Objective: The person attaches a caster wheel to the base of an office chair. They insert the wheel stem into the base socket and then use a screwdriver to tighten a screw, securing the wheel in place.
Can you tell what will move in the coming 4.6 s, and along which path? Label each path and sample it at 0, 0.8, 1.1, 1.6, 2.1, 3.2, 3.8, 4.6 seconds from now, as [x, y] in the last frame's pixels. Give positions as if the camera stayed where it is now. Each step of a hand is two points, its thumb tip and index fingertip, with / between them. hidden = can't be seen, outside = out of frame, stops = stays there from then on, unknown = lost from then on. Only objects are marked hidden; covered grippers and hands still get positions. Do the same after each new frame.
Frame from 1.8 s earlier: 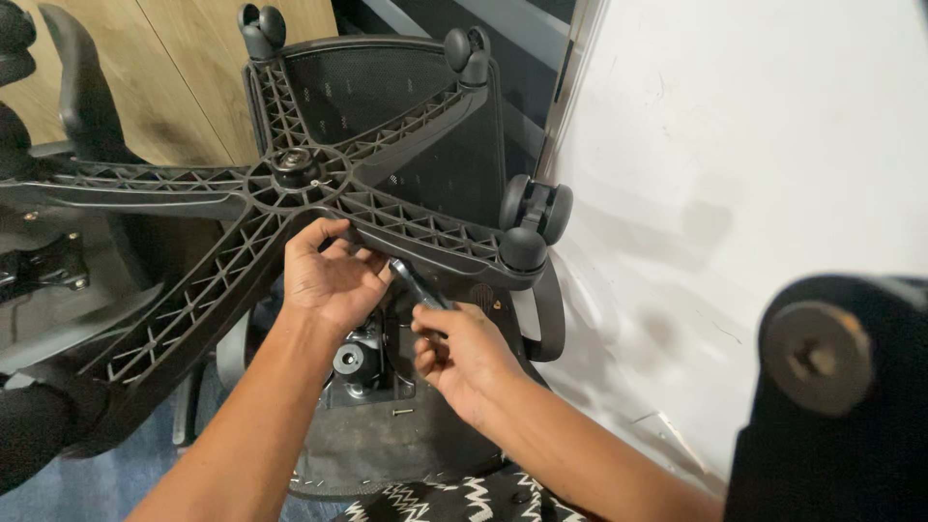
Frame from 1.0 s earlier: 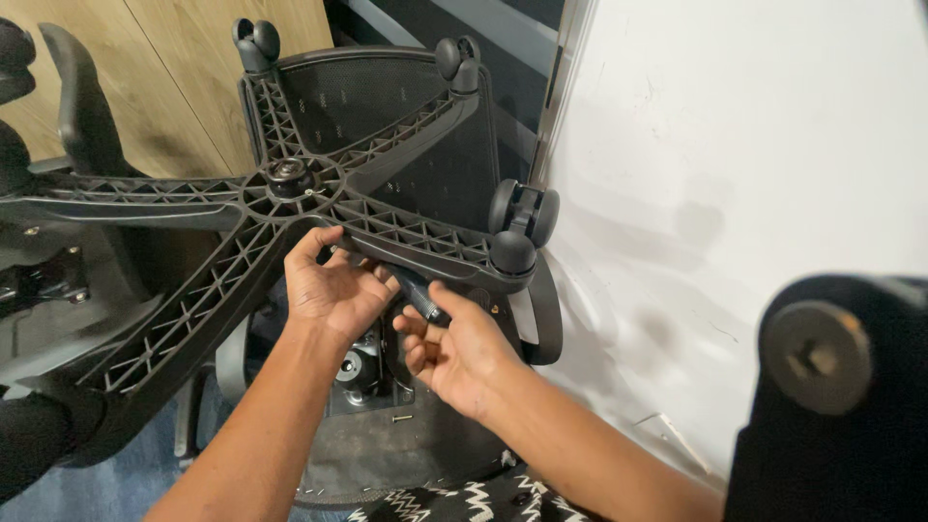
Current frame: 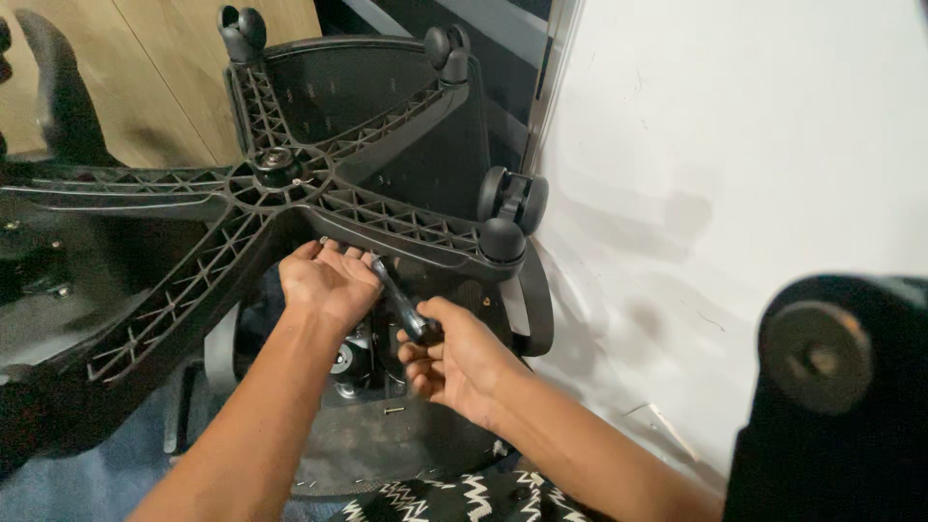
black-handled screwdriver: [399, 300] [388, 290] [391, 282] [378, 288] [381, 297] [377, 284] [380, 297] [383, 295]
left hand: [318, 236]/[350, 206] [339, 233]/[353, 223] [343, 233]/[350, 229] [340, 238]/[351, 231] [335, 235]/[348, 230] stops
right hand: [423, 305]/[403, 339] [390, 332]/[398, 326] [400, 321]/[406, 318] [392, 325]/[413, 309] [398, 327]/[406, 335] [403, 300]/[403, 320] [384, 332]/[413, 323] [408, 326]/[424, 320]

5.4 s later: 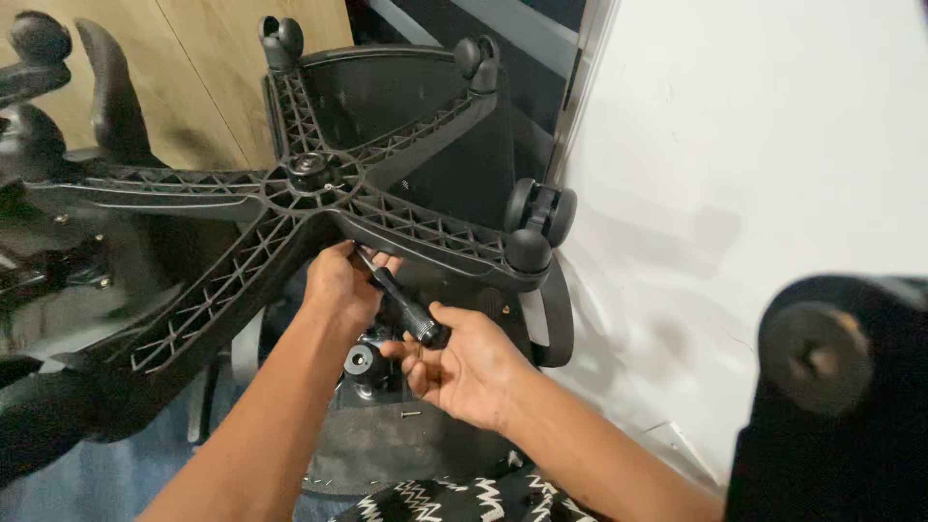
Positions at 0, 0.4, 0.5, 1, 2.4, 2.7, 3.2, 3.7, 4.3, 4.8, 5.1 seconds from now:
black-handled screwdriver: [403, 302] [404, 302] [401, 299] [402, 300] [389, 305] [399, 303] [402, 301] [405, 301] [420, 294] [412, 295] [418, 288]
right hand: [430, 301]/[412, 334] [409, 337]/[438, 324] [411, 320]/[426, 327] [411, 342]/[437, 305] [404, 302]/[388, 324] [401, 351]/[432, 324] [401, 352]/[433, 335] [399, 341]/[425, 333] [422, 315]/[439, 311] [414, 330]/[433, 323] [438, 288]/[431, 310]

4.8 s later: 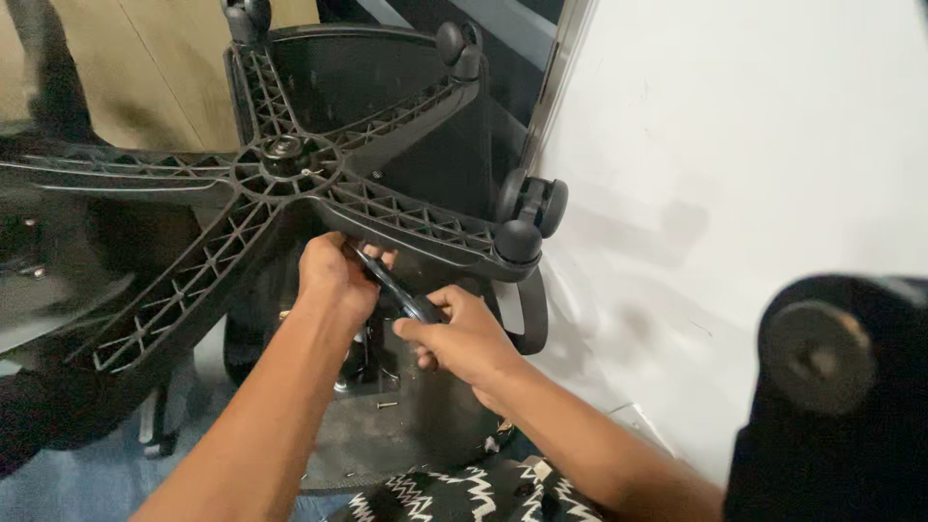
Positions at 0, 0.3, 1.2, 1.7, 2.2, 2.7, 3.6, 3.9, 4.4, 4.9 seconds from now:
black-handled screwdriver: [396, 290] [402, 283] [408, 284] [412, 281] [419, 281] [428, 280] [403, 287] stops
left hand: [343, 233]/[359, 226] [337, 237]/[351, 228] [318, 243]/[334, 228] [320, 237]/[335, 222] [317, 239]/[326, 236] [326, 229]/[327, 231] [318, 236]/[330, 236] [311, 236]/[329, 226] [302, 236]/[322, 222] [304, 241]/[317, 234]
right hand: [399, 325]/[417, 318] [422, 283]/[416, 305] [424, 298]/[423, 301] [431, 300]/[434, 298] [449, 288]/[430, 287] [444, 268]/[423, 287] [420, 291]/[426, 303] [417, 274]/[407, 296] [428, 307]/[426, 320] [419, 296]/[415, 315]

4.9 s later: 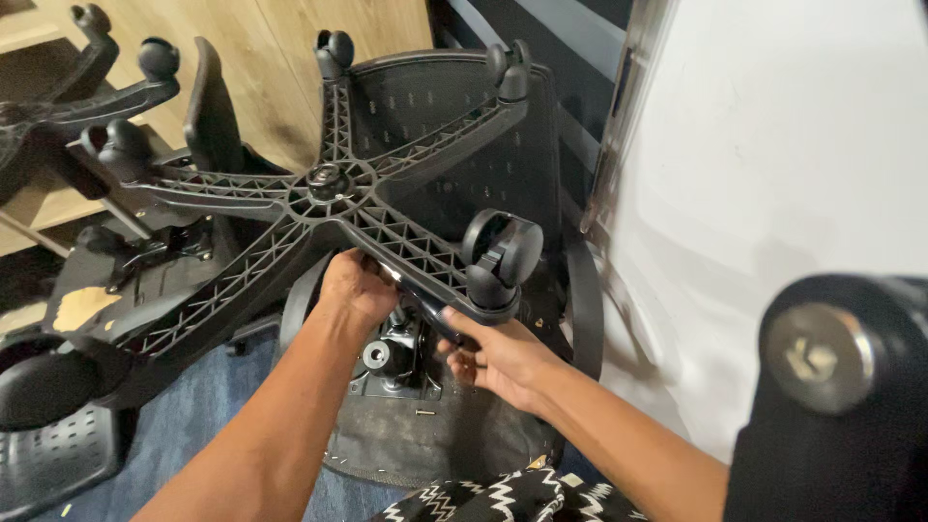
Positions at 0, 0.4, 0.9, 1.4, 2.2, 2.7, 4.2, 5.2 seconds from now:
black-handled screwdriver: [429, 306] [432, 308] [433, 309] [425, 310] [432, 297] [424, 304] [420, 289] hidden
left hand: [365, 252]/[375, 247] [371, 252]/[384, 245] [376, 248]/[387, 243] [380, 249]/[394, 240] [371, 247]/[376, 246] [372, 250]/[385, 243] [366, 251]/[374, 250] [380, 250]/[387, 254]
right hand: [446, 317]/[443, 335] [461, 309]/[434, 333] [460, 311]/[434, 337] [444, 309]/[428, 336] [452, 305]/[439, 330] [444, 308]/[434, 332] [444, 296]/[436, 316] [460, 304]/[454, 321]

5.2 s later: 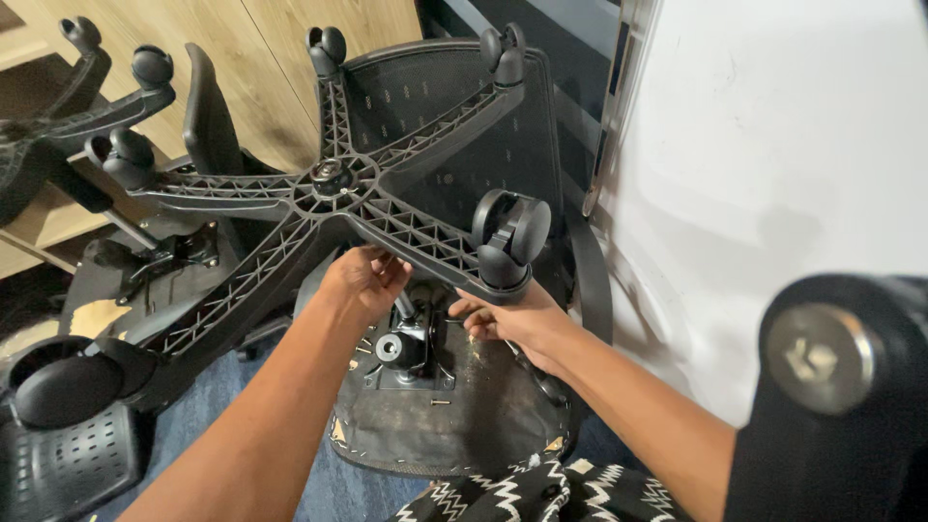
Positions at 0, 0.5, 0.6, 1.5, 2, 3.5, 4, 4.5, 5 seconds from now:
right hand: [465, 289]/[461, 306] [455, 300]/[459, 303] [456, 290]/[457, 307] [450, 307]/[456, 316] [451, 299]/[456, 325] [435, 305]/[436, 327] [443, 289]/[436, 323] [440, 293]/[430, 325] [443, 286]/[426, 326]

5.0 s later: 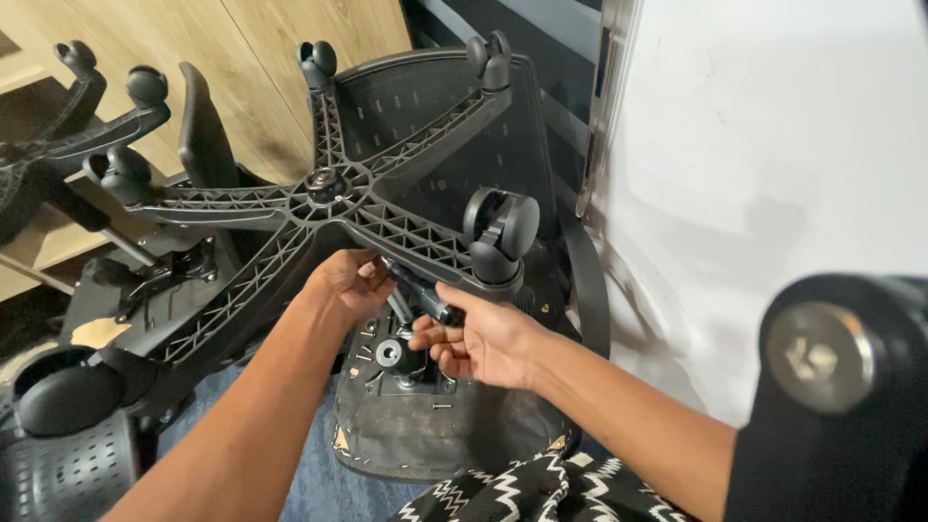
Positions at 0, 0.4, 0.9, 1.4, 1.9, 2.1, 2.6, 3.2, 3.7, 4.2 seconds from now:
right hand: [441, 287]/[424, 327] [443, 305]/[446, 302] [439, 314]/[447, 322] [434, 310]/[442, 320] [435, 304]/[439, 303] [439, 292]/[434, 310] [440, 297]/[441, 311] [439, 293]/[427, 322] [443, 297]/[428, 323] [450, 290]/[434, 314]

